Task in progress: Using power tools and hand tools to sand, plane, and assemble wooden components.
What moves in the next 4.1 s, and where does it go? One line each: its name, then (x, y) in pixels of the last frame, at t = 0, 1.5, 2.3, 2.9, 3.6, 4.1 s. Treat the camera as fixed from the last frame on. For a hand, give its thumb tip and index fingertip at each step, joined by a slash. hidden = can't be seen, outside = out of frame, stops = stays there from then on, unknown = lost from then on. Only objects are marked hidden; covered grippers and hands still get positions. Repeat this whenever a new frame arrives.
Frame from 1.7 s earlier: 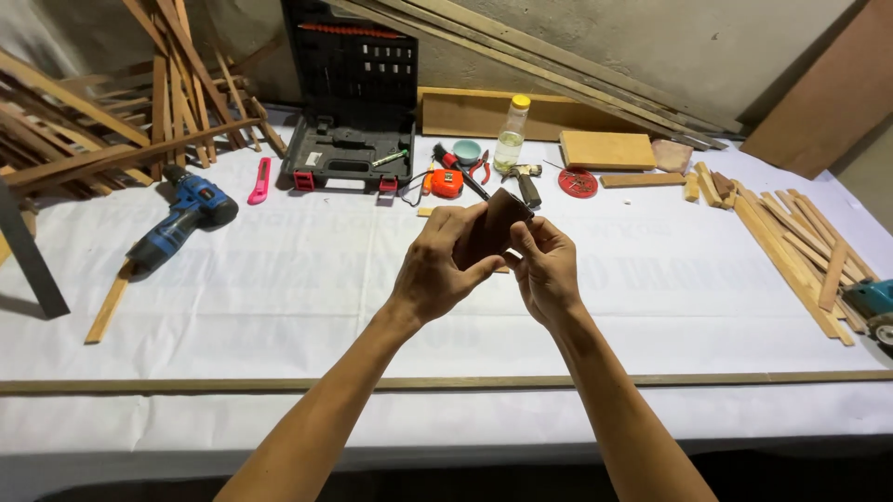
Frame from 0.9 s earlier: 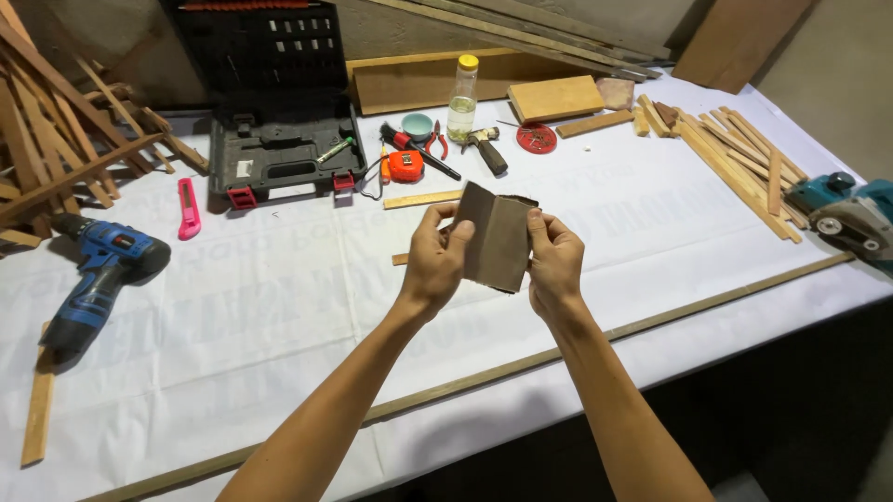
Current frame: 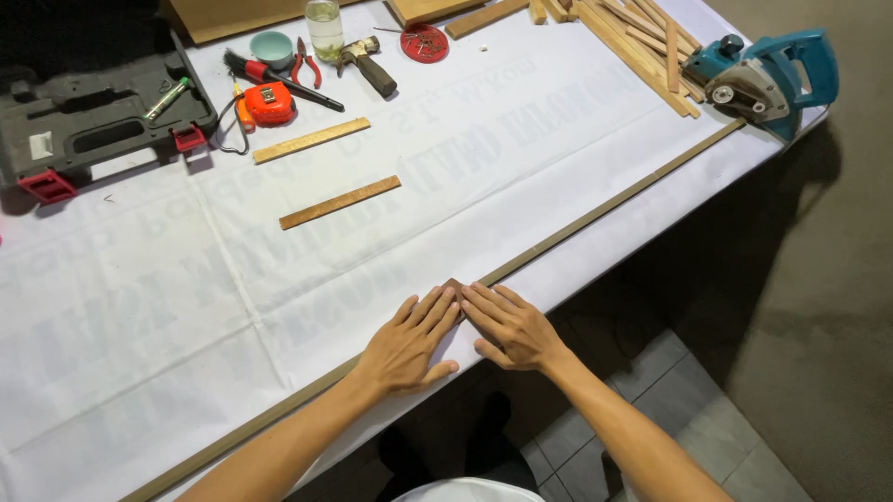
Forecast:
folded brown sandpaper: (451, 300) (563, 221) (617, 187) (565, 230) (667, 162) (692, 149)
left hand: (459, 366)/(453, 300) (583, 283)/(565, 221) (646, 246)/(619, 189) (597, 298)/(570, 233) (691, 222)/(666, 163) (696, 175)/(699, 147)
right hand: (475, 340)/(465, 297) (575, 263)/(572, 217) (628, 232)/(627, 185) (575, 275)/(573, 230) (674, 192)/(675, 159) (701, 159)/(695, 147)

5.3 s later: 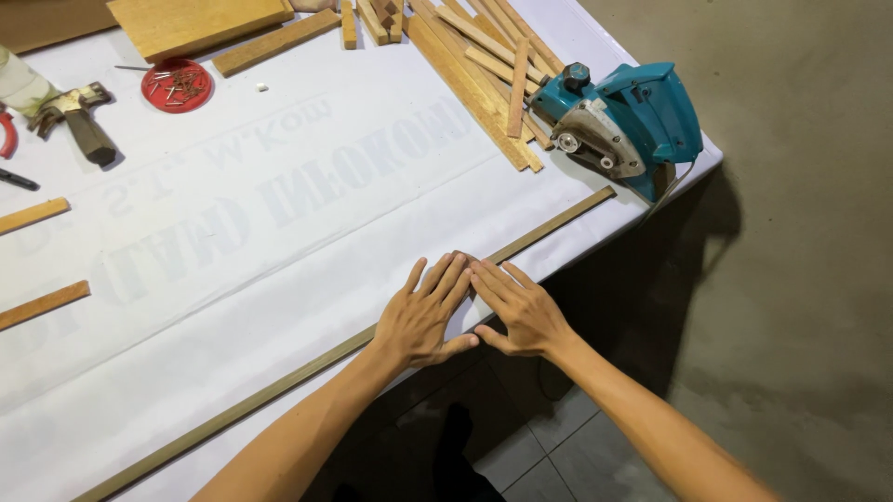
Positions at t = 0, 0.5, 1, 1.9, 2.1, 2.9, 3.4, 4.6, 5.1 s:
folded brown sandpaper: (462, 268) (528, 224) (467, 278) (586, 199) (588, 198) (445, 288) (488, 268) (540, 228) (368, 323)
left hand: (482, 341)/(467, 268) (546, 290)/(531, 223) (483, 356)/(468, 279) (605, 265)/(586, 200) (606, 261)/(589, 197) (463, 364)/(446, 290) (511, 342)/(491, 266) (561, 298)/(542, 229) (399, 393)/(372, 325)
right hand: (477, 329)/(473, 271) (538, 285)/(539, 229) (483, 342)/(480, 287) (594, 254)/(597, 203) (594, 254)/(598, 204) (456, 347)/(456, 293) (500, 323)/(500, 271) (554, 278)/(552, 236) (397, 369)/(381, 330)

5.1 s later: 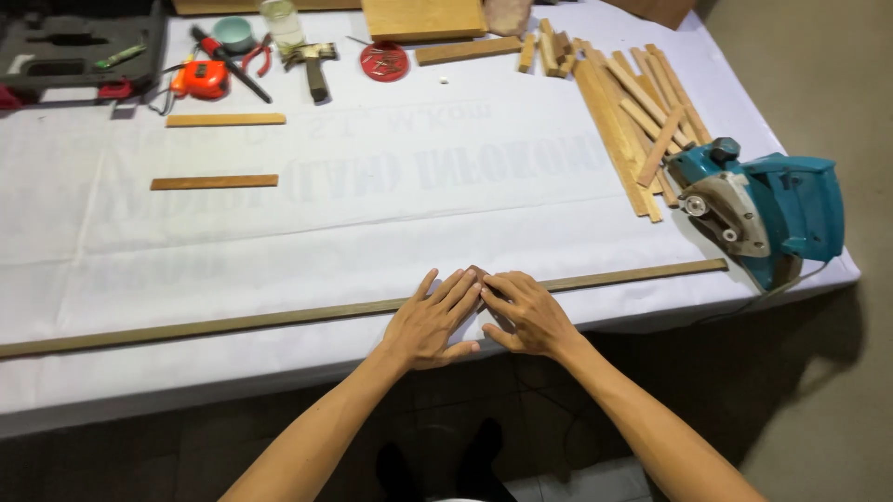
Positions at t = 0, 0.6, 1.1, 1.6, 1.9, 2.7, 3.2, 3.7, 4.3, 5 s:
folded brown sandpaper: (476, 280) (413, 292) (383, 284) (319, 291) (236, 299) (307, 293) (182, 306) (26, 309) (126, 303) outside
left hand: (481, 347)/(477, 283) (442, 353)/(415, 294) (420, 326)/(381, 281) (381, 316)/(315, 292) (298, 321)/(229, 300) (375, 317)/(302, 296) (244, 325)/(176, 309) (92, 329)/(23, 313) (199, 324)/(123, 305) (37, 338)/outside
right hand: (485, 328)/(484, 290) (441, 313)/(423, 295) (424, 337)/(391, 281) (377, 351)/(327, 294) (300, 362)/(243, 301) (371, 349)/(317, 297) (249, 370)/(191, 309) (95, 375)/(38, 311) (199, 358)/(140, 303) (47, 383)/outside

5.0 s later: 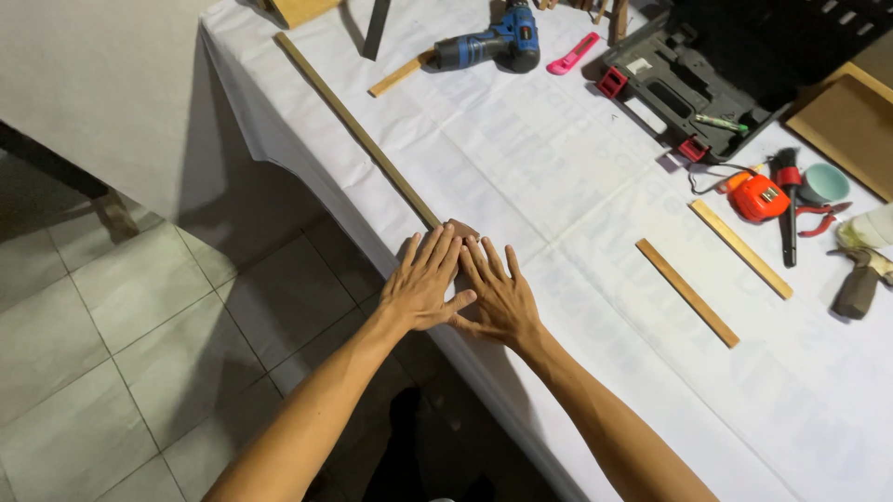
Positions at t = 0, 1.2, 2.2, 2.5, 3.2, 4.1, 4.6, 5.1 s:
folded brown sandpaper: (462, 238) (436, 212) (356, 104) (383, 146) (462, 261) (362, 107) (330, 50) (347, 81)
left hand: (477, 297)/(455, 236) (450, 263)/(431, 210) (364, 146)/(351, 104) (388, 194)/(379, 146) (454, 310)/(459, 255) (367, 149)/(360, 107) (342, 90)/(329, 54) (349, 119)/(346, 84)
right hand: (443, 320)/(463, 247) (417, 292)/(436, 221) (337, 169)/(356, 111) (363, 210)/(383, 153) (426, 331)/(458, 269) (338, 171)/(361, 113) (317, 108)/(329, 52) (336, 127)/(345, 80)

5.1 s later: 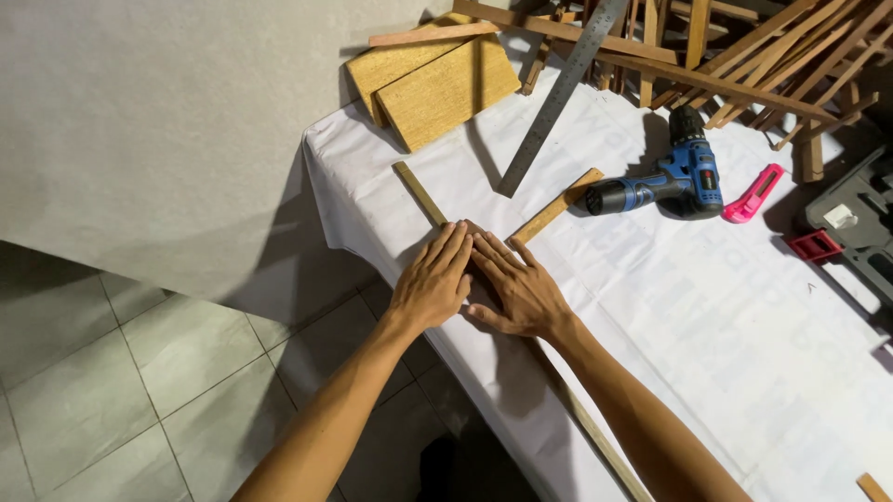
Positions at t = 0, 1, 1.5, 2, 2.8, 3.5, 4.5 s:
folded brown sandpaper: (473, 240) (488, 286) (433, 180) (473, 244) (539, 353) (444, 194) (477, 265)
left hand: (468, 277)/(466, 235) (510, 326)/(470, 275) (443, 228)/(422, 180) (469, 280)/(457, 241) (563, 392)/(520, 336) (468, 239)/(435, 196) (490, 305)/(462, 258)
right hand: (466, 310)/(473, 243) (497, 377)/(479, 288) (440, 268)/(428, 189) (479, 322)/(466, 247) (550, 432)/(530, 347) (455, 269)/(442, 202) (481, 331)/(470, 267)

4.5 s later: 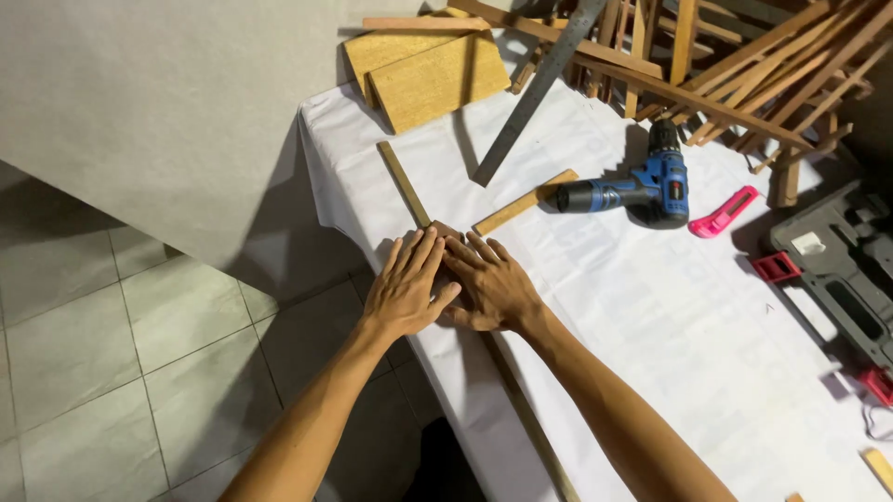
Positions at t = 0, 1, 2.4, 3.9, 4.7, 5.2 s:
folded brown sandpaper: (444, 241) (549, 461) outside outside stops
long thin wooden strip: (568, 492) (568, 492) (568, 492) outside outside outside
left hand: (457, 287)/(436, 238) (517, 468)/(535, 423) outside outside outside outside
right hand: (443, 311)/(443, 247) outside/(542, 443) outside outside outside outside

